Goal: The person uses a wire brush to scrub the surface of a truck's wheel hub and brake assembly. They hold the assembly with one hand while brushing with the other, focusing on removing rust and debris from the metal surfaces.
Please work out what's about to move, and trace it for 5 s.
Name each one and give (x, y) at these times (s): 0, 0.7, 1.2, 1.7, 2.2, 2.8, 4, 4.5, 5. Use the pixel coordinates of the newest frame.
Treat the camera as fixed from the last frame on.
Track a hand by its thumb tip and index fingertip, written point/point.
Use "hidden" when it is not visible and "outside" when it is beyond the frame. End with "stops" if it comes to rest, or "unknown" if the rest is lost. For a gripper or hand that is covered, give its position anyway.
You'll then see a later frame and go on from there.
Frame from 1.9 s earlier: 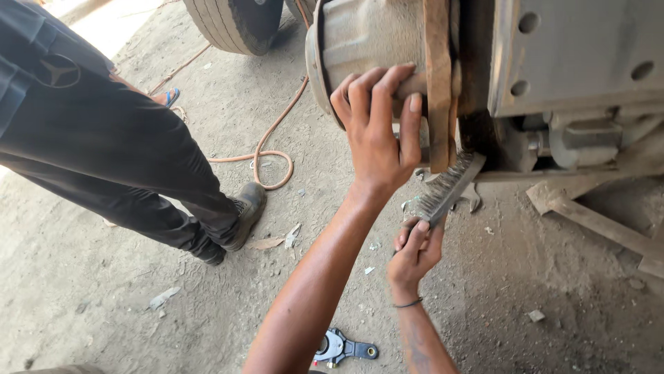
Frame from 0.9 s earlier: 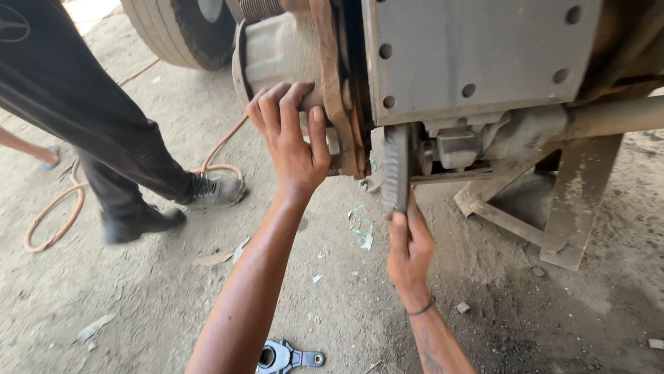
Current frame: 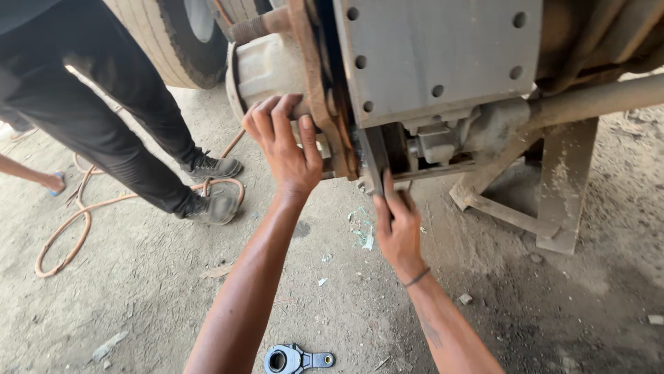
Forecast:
wire brush: (375, 161) (375, 169) (360, 101) (351, 145) (357, 124) (353, 118) (377, 160) stops
truck wheel hub with rusty studs: (287, 75) (288, 75) (288, 73) (282, 74) (283, 76) (270, 70) (278, 74) stops
left hand: (305, 117)/(294, 98) (306, 116)/(295, 97) (309, 114)/(300, 93) (306, 108)/(296, 87) (300, 104)/(297, 81) (291, 101)/(290, 75) (297, 103)/(294, 75) stops
right hand: (378, 194)/(386, 167) (376, 204)/(384, 179) (373, 167)/(380, 139) (364, 201)/(374, 171) (362, 171)/(368, 143) (357, 172)/(369, 142) (373, 194)/(386, 168) (376, 199)/(386, 172) (375, 200)/(386, 173)

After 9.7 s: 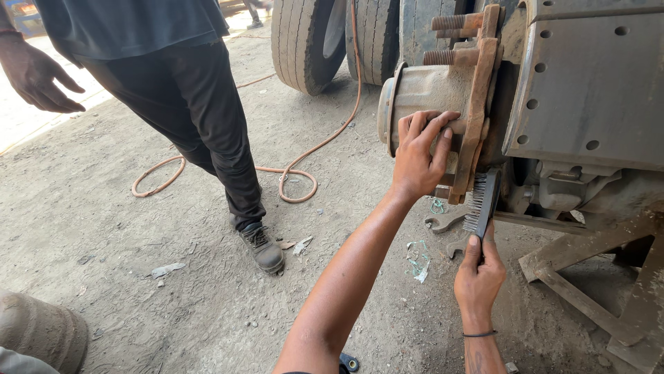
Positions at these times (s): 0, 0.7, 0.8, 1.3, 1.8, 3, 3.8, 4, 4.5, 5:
truck wheel hub with rusty studs: (444, 105) (446, 106) (444, 106) (443, 106) (444, 110) (446, 113) (444, 112) (445, 112) (444, 113) (443, 119)
left hand: (447, 131)/(456, 114) (450, 132)/(456, 115) (449, 132)/(456, 115) (448, 133)/(455, 115) (447, 134)/(454, 117) (449, 135)/(455, 118) (448, 135)/(454, 118) (448, 135)/(455, 119) (448, 137)/(455, 119) (449, 144)/(455, 124)
right hand: (472, 238)/(487, 219) (473, 238)/(487, 218) (473, 238)/(487, 218) (472, 238)/(486, 218) (474, 238)/(489, 221) (473, 241)/(489, 223) (470, 241)/(486, 222) (470, 241)/(485, 222) (469, 241)/(486, 222) (468, 242)/(478, 231)

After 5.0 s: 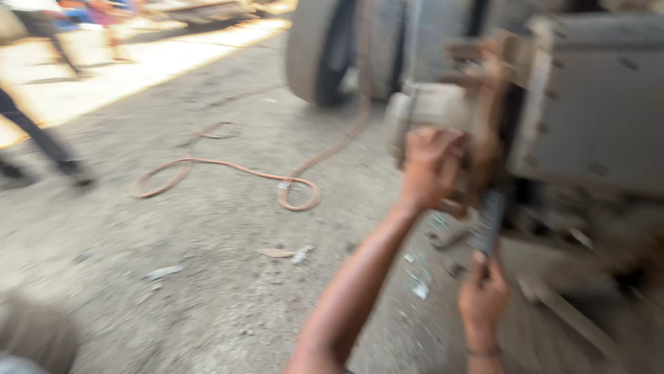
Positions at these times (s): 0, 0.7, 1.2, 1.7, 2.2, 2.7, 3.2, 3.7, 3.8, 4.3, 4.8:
wire brush: (489, 221) (496, 160) (496, 170) (486, 177) (486, 156) (473, 189) (486, 145) (483, 169) (489, 145) (483, 186) (480, 195)
truck wheel hub with rusty studs: (451, 125) (455, 128) (450, 130) (444, 127) (435, 122) (430, 123) (433, 121) (434, 120) (435, 117) (433, 122) (433, 122)
left hand: (457, 150)/(463, 130) (452, 155)/(460, 139) (447, 168)/(453, 155) (466, 105)/(450, 71) (474, 74)/(461, 44) (470, 76)/(461, 49) stops
right hand: (475, 248)/(483, 237) (492, 213)/(507, 194) (491, 204)/(503, 187) (491, 203)/(498, 187) (478, 200)/(482, 185) (467, 228)/(481, 208) (482, 182)/(487, 172) (477, 208)/(488, 190) (482, 188)/(486, 177) (479, 211)/(489, 192) (475, 226)/(486, 205)

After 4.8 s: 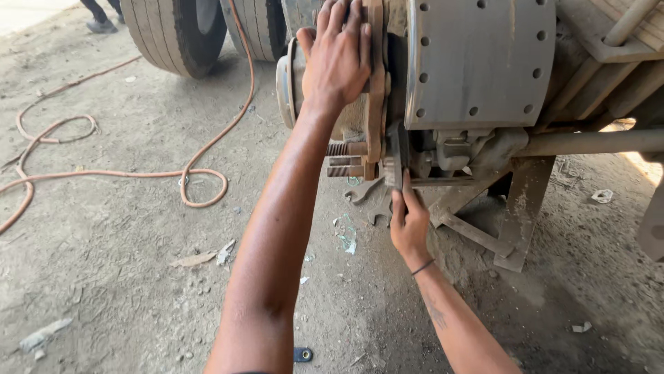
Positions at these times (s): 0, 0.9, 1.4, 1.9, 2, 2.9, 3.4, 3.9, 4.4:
wire brush: (395, 156) (394, 139) (388, 178) (387, 137) (384, 187) (391, 133) (386, 152) (403, 122) (400, 162)
truck wheel hub with rusty studs: (338, 88) (337, 83) (334, 90) (332, 85) (334, 87) (334, 92) (330, 93) (357, 93) (366, 99)
left hand: (363, 32)/(352, 1) (362, 27)/(357, 11) (358, 28)/(353, 8) (357, 29)/(353, 10) (358, 29)/(356, 13) (359, 34)/outside (353, 35)/(337, 3) (386, 44)/(376, 15) (397, 44)/(387, 14)
right hand: (395, 187)/(402, 164) (398, 201)/(409, 177) (386, 198)/(396, 171) (387, 206)/(396, 181) (384, 210)/(395, 186) (396, 190)/(402, 163) (384, 181)/(388, 160) (398, 173)/(401, 148) (393, 182)/(402, 157)

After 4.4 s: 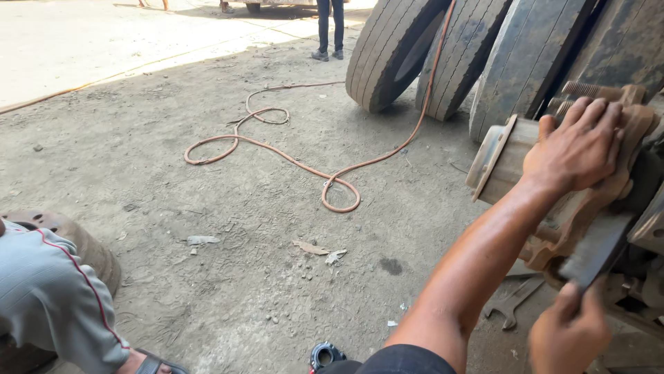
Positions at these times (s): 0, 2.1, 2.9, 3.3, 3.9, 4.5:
wire brush: (597, 249) hidden (615, 221) (607, 251) (609, 204) (593, 258)
left hand: (621, 130)/(616, 99) (613, 157)/(613, 115) (602, 138)/(605, 96) (610, 130)/(601, 100) (589, 160)/(593, 114) (586, 163)/(594, 122)
right hand: (580, 266)/(599, 245) (509, 297)/(505, 301) (608, 279)/(626, 268) (603, 288)/(625, 275) (599, 274)/(616, 259) (593, 279)/(606, 263)

